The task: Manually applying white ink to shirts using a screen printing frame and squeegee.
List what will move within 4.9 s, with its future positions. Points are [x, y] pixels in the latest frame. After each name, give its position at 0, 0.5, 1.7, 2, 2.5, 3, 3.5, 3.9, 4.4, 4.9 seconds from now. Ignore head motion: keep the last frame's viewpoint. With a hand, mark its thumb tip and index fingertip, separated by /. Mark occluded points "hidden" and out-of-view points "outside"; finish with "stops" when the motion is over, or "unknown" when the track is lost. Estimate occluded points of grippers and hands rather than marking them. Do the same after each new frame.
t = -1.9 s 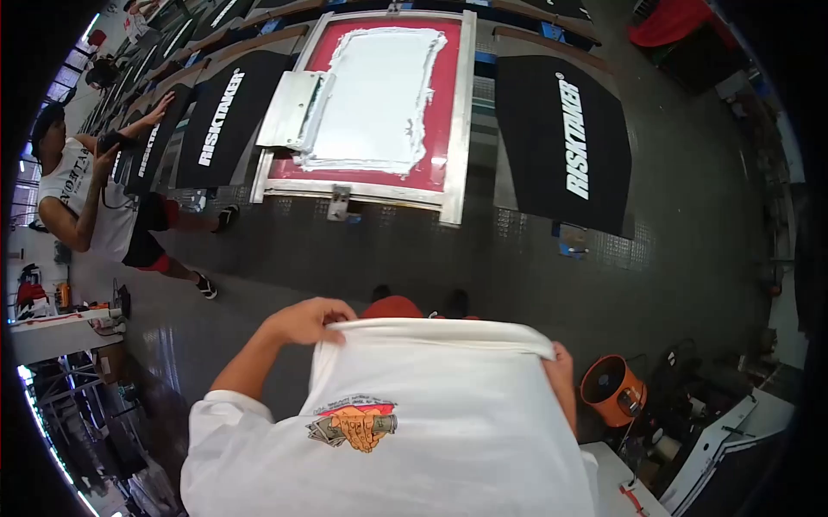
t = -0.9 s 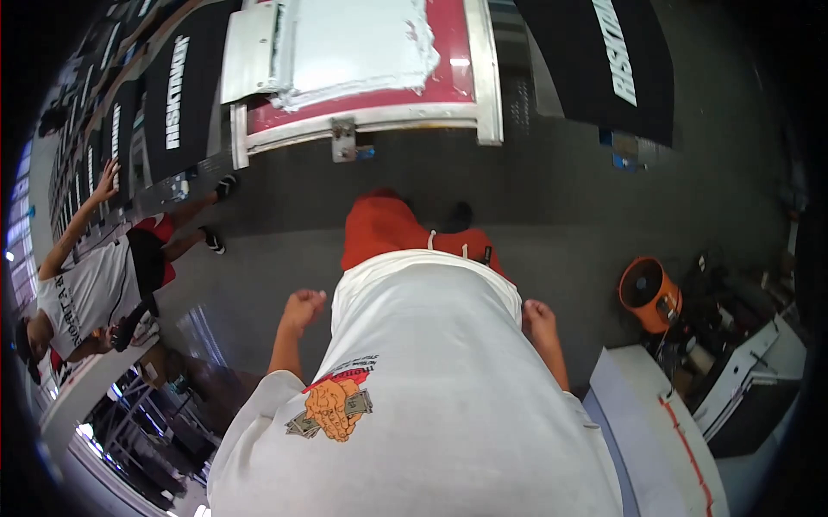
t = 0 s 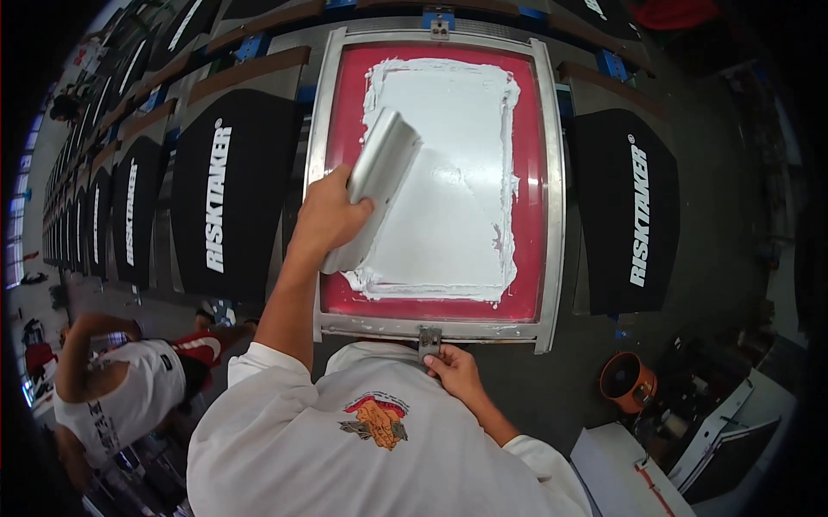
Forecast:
metal squeegee with green blade: [371, 189] [431, 119] [437, 127] [428, 269] [454, 88] [444, 202] [455, 69] [453, 59] [442, 309] [321, 200]
left hand: [371, 201]/[349, 181] [421, 123]/[437, 116] [389, 129]/[393, 118] [359, 261]/[370, 245] [411, 91]/[405, 75] [386, 215]/[394, 197] [442, 83]/[447, 60] [434, 67]/[443, 47] [422, 314]/[439, 303] [315, 205]/[313, 198]
right hand: [426, 358]/[426, 355] [423, 358]/[427, 361] [500, 130]/[489, 119] [492, 268]/[483, 257] [502, 101]/[500, 89] [502, 212]/[492, 198] [502, 138]/[522, 114] [421, 361]/[420, 357] [419, 337]/[421, 337] [545, 301]/[548, 296]

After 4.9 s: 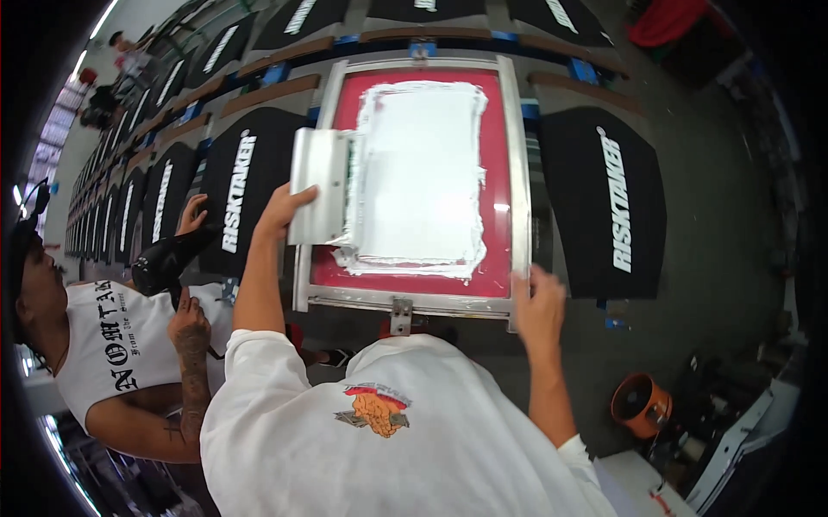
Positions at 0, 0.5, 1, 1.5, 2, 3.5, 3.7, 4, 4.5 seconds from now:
aluminium screen printing frame with pink mesh: [417, 178] [504, 171] [601, 196] [598, 191] [582, 194] [603, 183] stops
metal squeegee with green blade: [322, 186] [393, 179] [542, 187] [541, 189] [593, 127] [601, 155] [615, 288] [595, 138] [610, 276]
left hand: [317, 190]/[317, 187] [387, 188]/[383, 178] [546, 190]/[530, 184] [544, 193]/[529, 186] [579, 131]/[589, 124] [566, 154]/[566, 143] [573, 297]/[585, 282] [558, 132]/[564, 123] [566, 279]/[578, 265]
right hand: [517, 271]/[525, 274] [601, 278]/[589, 278] [670, 275]/[658, 284] [664, 276]/[656, 281] [589, 343]/[587, 345] [634, 175]/[631, 161] [644, 295]/[641, 286] [628, 152]/[622, 137] [641, 279]/[637, 268]

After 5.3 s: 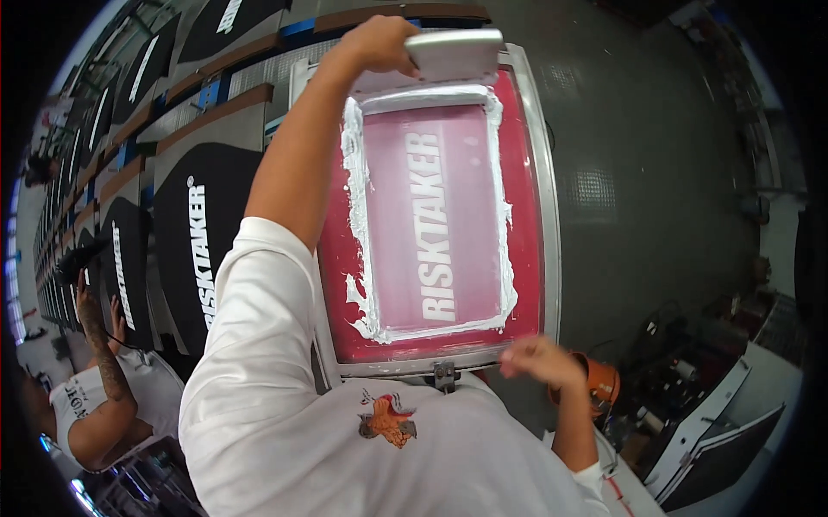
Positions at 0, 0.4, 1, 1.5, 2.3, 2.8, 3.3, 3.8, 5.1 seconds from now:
aluminium screen printing frame with pink mesh: [427, 211] [425, 216] [430, 211] [418, 204] [484, 142] [493, 146] [446, 103] [389, 58] [247, 112]
metal squeegee with green blade: [431, 58] [417, 97] [424, 281] [314, 258] [354, 265] [363, 216] [358, 190] hidden [331, 198]
left hand: [409, 73]/[418, 49] [404, 111]/[414, 88] [420, 303]/[397, 280] [304, 268]/[301, 254] [353, 291]/[335, 259] [355, 236]/[350, 206] [356, 208]/[344, 185] unknown
right hand: [504, 354]/[502, 361] [433, 382]/[442, 380] [431, 372]/[440, 370] [540, 285]/[530, 289] [613, 256]/[600, 251] [599, 282]/[592, 272] [588, 195]/[577, 193] [572, 87]/[560, 95] [291, 17]/[299, 31]

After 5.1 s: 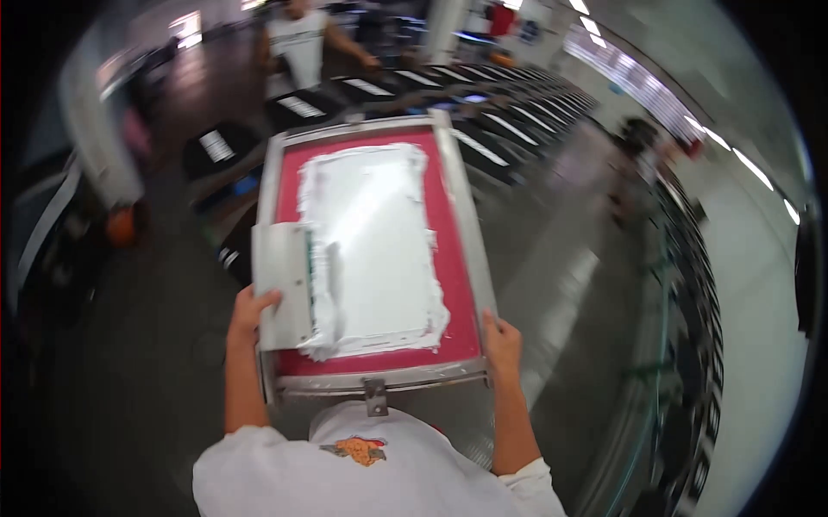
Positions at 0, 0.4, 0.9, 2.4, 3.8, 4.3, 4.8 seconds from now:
aluminium screen printing frame with pink mesh: [369, 248] [314, 266] [297, 280] [301, 273] stops
metal squeegee with green blade: [283, 286] [252, 317] [244, 331] [256, 313] hidden [250, 305] [249, 298]
left hand: [273, 295]/[271, 286] [249, 320]/[246, 319] [244, 332]/[239, 334] [258, 315]/[249, 319] unknown
right hand: [481, 311]/[477, 323] [430, 270]/[432, 290] [400, 267]/[411, 279] [470, 357]/[474, 364] [506, 378]/[506, 380] [495, 367]/[495, 370] [532, 232]/[521, 220]

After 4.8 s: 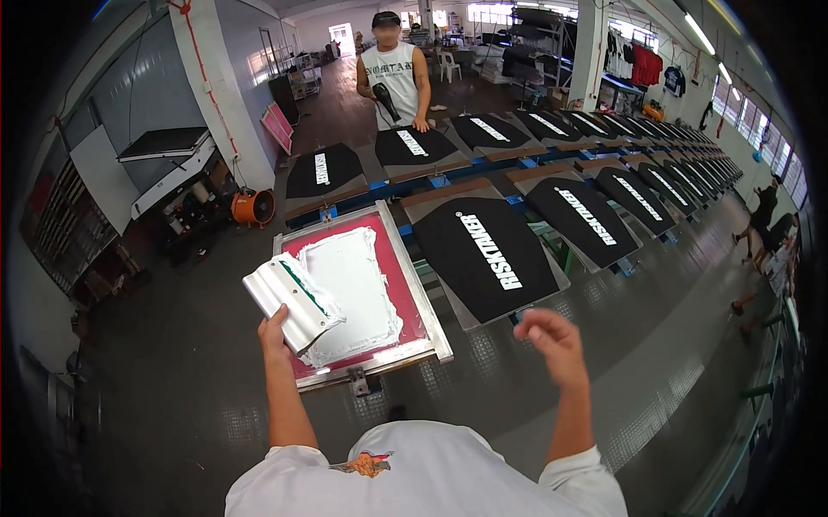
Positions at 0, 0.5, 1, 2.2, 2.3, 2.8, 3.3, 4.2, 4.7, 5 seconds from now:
metal squeegee with green blade: [290, 302] [288, 301] [273, 296] [313, 266] [295, 276] [295, 319] [305, 296] [329, 250] [342, 246] [364, 244]
left hand: [285, 304]/[283, 303] [284, 306]/[283, 304] [278, 305]/[267, 300] [311, 277]/[307, 267] [296, 286]/[288, 279] [295, 328]/[284, 321] [307, 299]/[298, 296] [316, 262]/[325, 251] [327, 235]/[341, 236] [352, 235]/[365, 237]
right hand: [528, 333]/[523, 315] [334, 514]/[305, 500] [432, 411]/[424, 393] [375, 402]/[376, 405] [372, 401]/[373, 404] [367, 398]/[369, 401] [368, 399]/[372, 403] [371, 415]/[384, 419] [366, 413]/[375, 416] [366, 413]/[376, 417]

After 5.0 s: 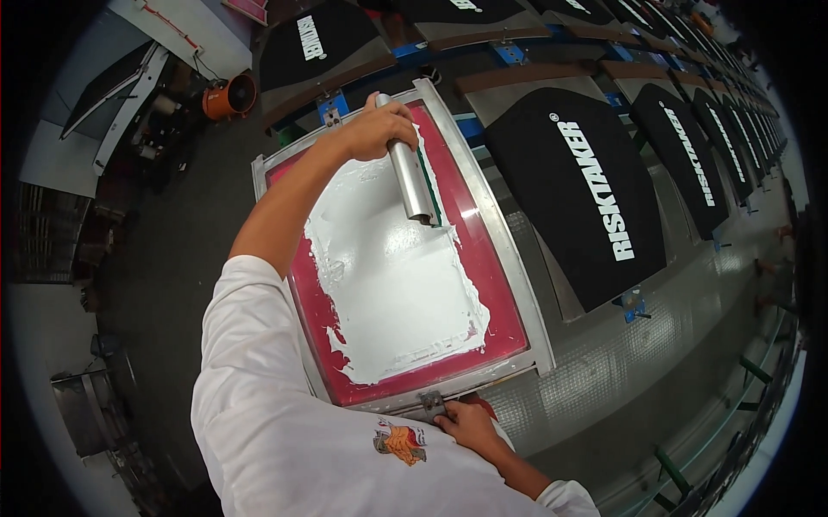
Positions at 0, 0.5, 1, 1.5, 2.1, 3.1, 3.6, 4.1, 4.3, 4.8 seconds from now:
metal squeegee with green blade: [409, 162] [337, 144] [357, 185] [413, 336] [371, 207] [381, 355] [404, 352] [423, 352] [423, 380] [376, 220]
left hand: [386, 148]/[410, 150] [321, 156]/[333, 137] [325, 201]/[346, 181] [385, 352]/[399, 327] [358, 222]/[365, 210] [357, 385]/[359, 362] [367, 378]/[382, 353] [383, 369]/[394, 349] [378, 399]/[380, 395] [332, 249]/[328, 228]
right hand: [438, 418]/[448, 418] [439, 416]/[448, 413] [441, 410]/[456, 409] [438, 403]/[450, 404] [442, 404]/[451, 406] [435, 388]/[439, 390] [439, 390]/[444, 382] [454, 333]/[445, 319] [470, 367]/[467, 367] [428, 214]/[421, 194]

